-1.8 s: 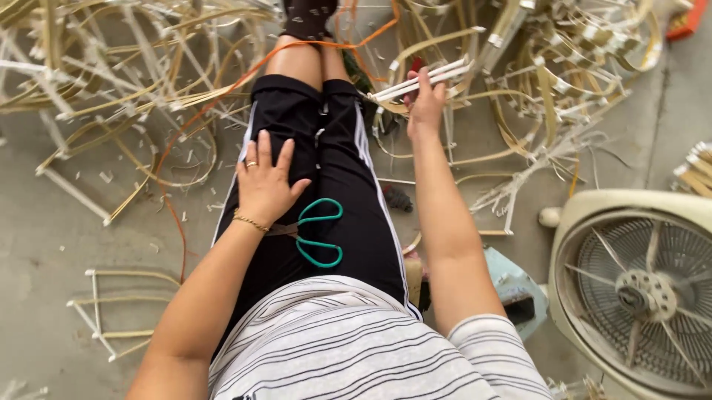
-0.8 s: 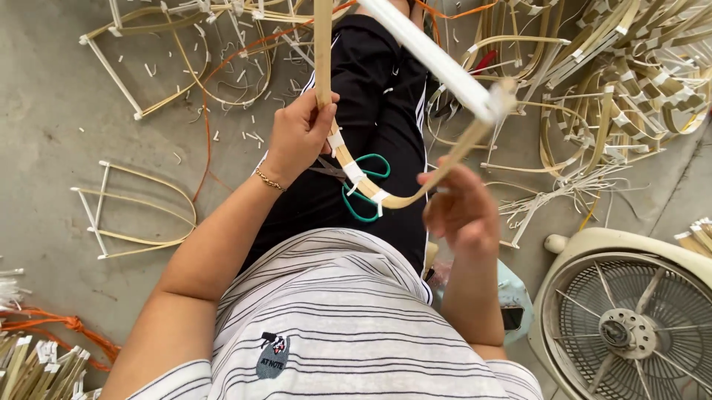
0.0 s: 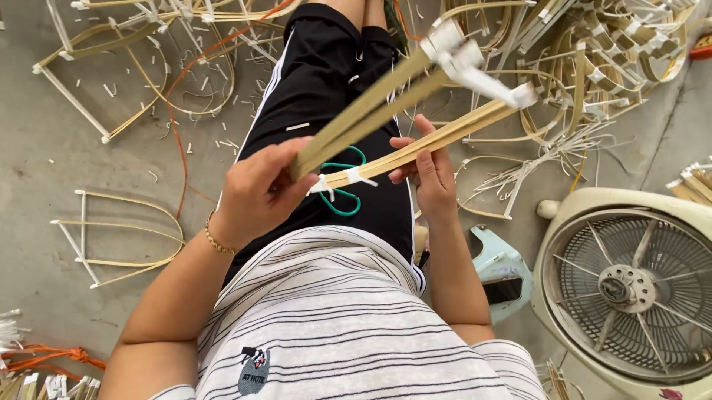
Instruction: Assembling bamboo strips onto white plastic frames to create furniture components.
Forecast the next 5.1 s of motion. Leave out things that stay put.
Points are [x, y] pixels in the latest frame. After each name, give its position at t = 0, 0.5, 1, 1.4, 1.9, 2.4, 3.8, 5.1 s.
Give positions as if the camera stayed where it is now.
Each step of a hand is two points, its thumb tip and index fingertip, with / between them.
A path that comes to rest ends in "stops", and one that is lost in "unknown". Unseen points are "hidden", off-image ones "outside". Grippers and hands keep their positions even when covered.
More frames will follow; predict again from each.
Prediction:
U-shaped bamboo frame with white crossbars: [400, 128] [408, 153] [331, 175] [317, 135] [257, 150] [305, 170] [305, 186] [280, 209]
green-handled scissors: [337, 183] [337, 183] [337, 183] [337, 183] [343, 181] [350, 178] [386, 188] [360, 212]
left hand: [313, 173]/[305, 141] [298, 181]/[293, 155] [284, 136]/[285, 130] [266, 127]/[276, 128] [253, 128]/[275, 140] [286, 132]/[300, 134] [290, 122]/[295, 112] [297, 125]/[294, 113]
right hand: [430, 150]/[425, 120] [436, 158]/[436, 132] [392, 206]/[398, 172] [407, 156]/[401, 119] [345, 183]/[345, 168] [347, 197]/[325, 167] [380, 204]/[370, 176] [378, 202]/[358, 190]

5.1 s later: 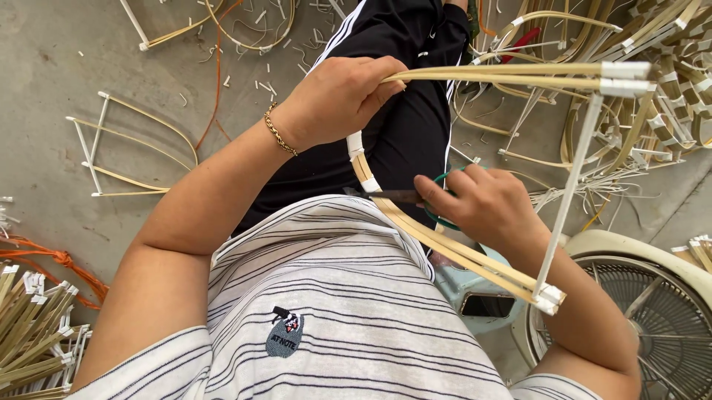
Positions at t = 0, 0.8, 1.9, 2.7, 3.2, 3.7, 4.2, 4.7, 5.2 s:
U-shaped bamboo frame with white crossbars: [467, 172] outside outside outside outside outside hidden hidden hidden
U-shaped bamboo frame with white crossbars: hidden hidden [514, 108] [398, 135] [398, 127] [382, 140] [411, 164] [402, 96] [383, 100]
green-handled scissors: [423, 198] [414, 177] [423, 160] [423, 160] [423, 160] [423, 160] [423, 160] [432, 163] [424, 167]
left hand: [401, 86]/[400, 73] [140, 30]/[104, 29] [376, 91]/[381, 49] [312, 93]/[325, 119] [331, 89]/[345, 76] [331, 97]/[335, 79] [338, 173]/[353, 118] [324, 127]/[330, 95] [286, 76]/[295, 39]
right hand: [435, 194]/[421, 175] [419, 183]/[426, 150] [487, 134]/[488, 121] [468, 162]/[469, 136] [446, 163]/[484, 136] [434, 179]/[465, 146] [465, 175]/[485, 145] [444, 154]/[450, 132] [431, 189]/[433, 161]

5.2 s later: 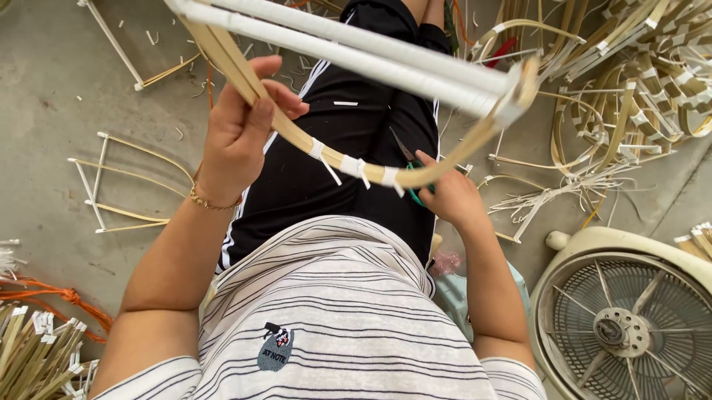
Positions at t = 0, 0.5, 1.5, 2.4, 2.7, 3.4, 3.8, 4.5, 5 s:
U-shaped bamboo frame with white crossbars: [362, 111] [424, 131] [434, 198] [437, 175] [441, 168] [444, 167] [422, 147] [402, 148] [347, 133]
left hand: [269, 99]/[275, 65] [285, 139]/[334, 115] [364, 160]/[362, 154] [361, 153]/[369, 163] [361, 153]/[370, 164] [361, 154]/[368, 167] [357, 151]/[368, 160] [362, 153]/[371, 158] [357, 140]/[368, 155]
right hand: [424, 189]/[424, 162] [404, 155]/[393, 142] [367, 142]/[376, 153] [376, 161]/[367, 149] [368, 159]/[365, 147] [368, 162]/[368, 156] [367, 158]/[370, 153] [373, 153]/[376, 142] [379, 146]/[384, 149]

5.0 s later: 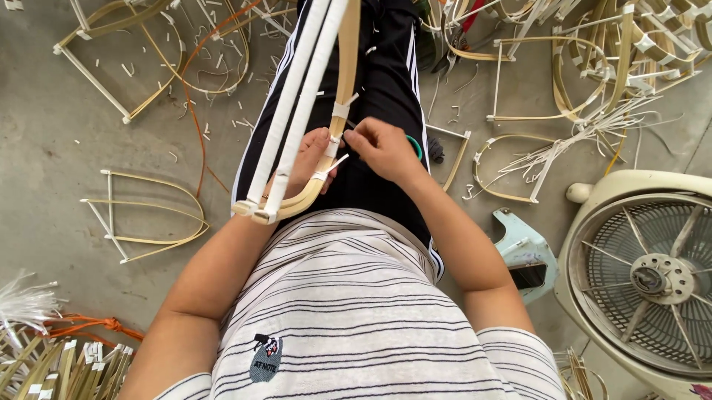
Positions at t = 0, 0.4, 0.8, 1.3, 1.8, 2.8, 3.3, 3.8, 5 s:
U-shaped bamboo frame with white crossbars: [315, 128] [348, 122] [352, 113] [414, 146] [420, 174] [371, 172] [374, 190] [379, 196] [381, 178]
left hand: [326, 133]/[342, 145] [331, 135]/[343, 148] [338, 147]/[343, 157] [335, 155]/[340, 143] [342, 150]/[343, 142] [333, 67]/[333, 56] [349, 93]/[349, 78] [345, 107]/[334, 98] [349, 107]/[342, 92]
right hand: [350, 134]/[358, 136] [339, 144]/[346, 142] [347, 137]/[352, 132] [349, 137]/[354, 138] [346, 131]/[343, 141] [328, 102]/[330, 95] [334, 119]/[333, 109] [330, 128]/[331, 116] [392, 178]/[373, 175]

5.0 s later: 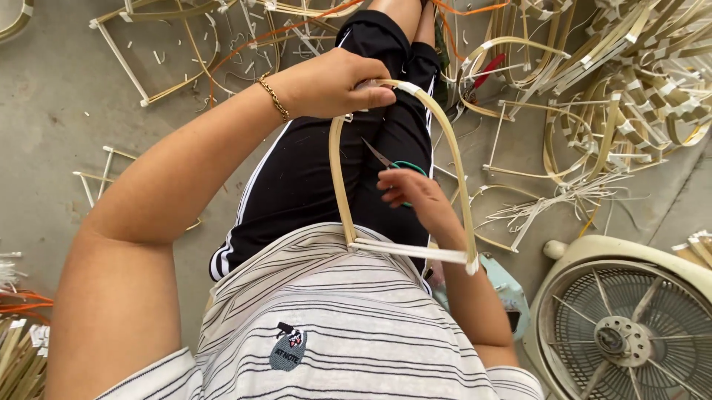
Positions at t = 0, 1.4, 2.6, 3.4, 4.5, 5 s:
U-shaped bamboo frame with white crossbars: [400, 172] [378, 113] [419, 115] [424, 112] [530, 134] [403, 130]
curled white binding strip: hidden [412, 136] [402, 161] [445, 190] [485, 165] [485, 165]
left hand: [389, 99]/[382, 88] [392, 168]/[388, 151] [413, 166]/[414, 146] [413, 174]/[416, 156] [487, 119]/[478, 111] [364, 113]/[352, 99]
right hand: [407, 177]/[388, 174] [471, 132]/[458, 137] [419, 173]/[425, 162] [501, 215]/[501, 206] [501, 212]/[501, 194] [542, 194]/[551, 180]

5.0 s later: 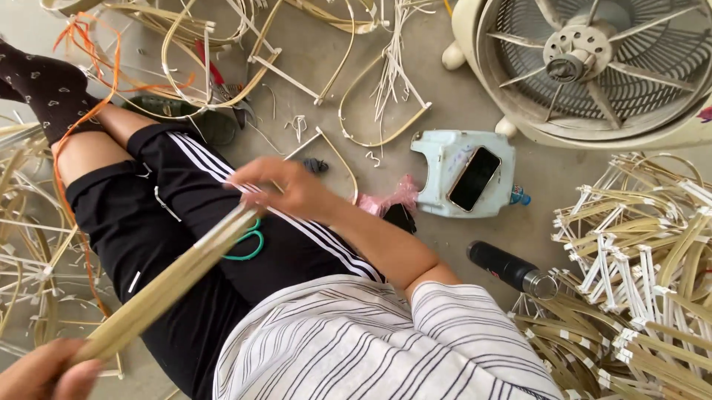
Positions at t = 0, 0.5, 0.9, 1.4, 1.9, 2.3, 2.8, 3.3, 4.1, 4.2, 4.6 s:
U-shaped bamboo frame with white crossbars: [167, 283] [72, 250] [34, 250] [9, 293] [21, 278] [48, 247] [97, 327] [141, 358] [136, 348] [134, 351] [139, 343]
long white binding strip: hidden hidden hidden hidden [367, 121] [224, 176] [155, 246] [152, 289] [201, 356] [199, 358] [205, 351]
left hand: [105, 361]/[99, 352] [60, 366]/[73, 360] [25, 351]/[42, 340] outside/[36, 388] [31, 367]/[47, 367] [66, 323]/[80, 319] [61, 359]/[120, 327] [148, 374]/[133, 356] [142, 353]/[130, 330] [141, 353]/[128, 332] [143, 348]/[144, 332]
right hand: [250, 199]/[237, 183] [368, 137]/[373, 131] [372, 134]/[382, 123] [373, 130]/[392, 126] [360, 126]/[363, 126] [216, 197]/[204, 196] [160, 288]/[144, 276] [177, 335]/[170, 322] [153, 341]/[147, 356] [155, 340]/[147, 360] [157, 339]/[152, 354]

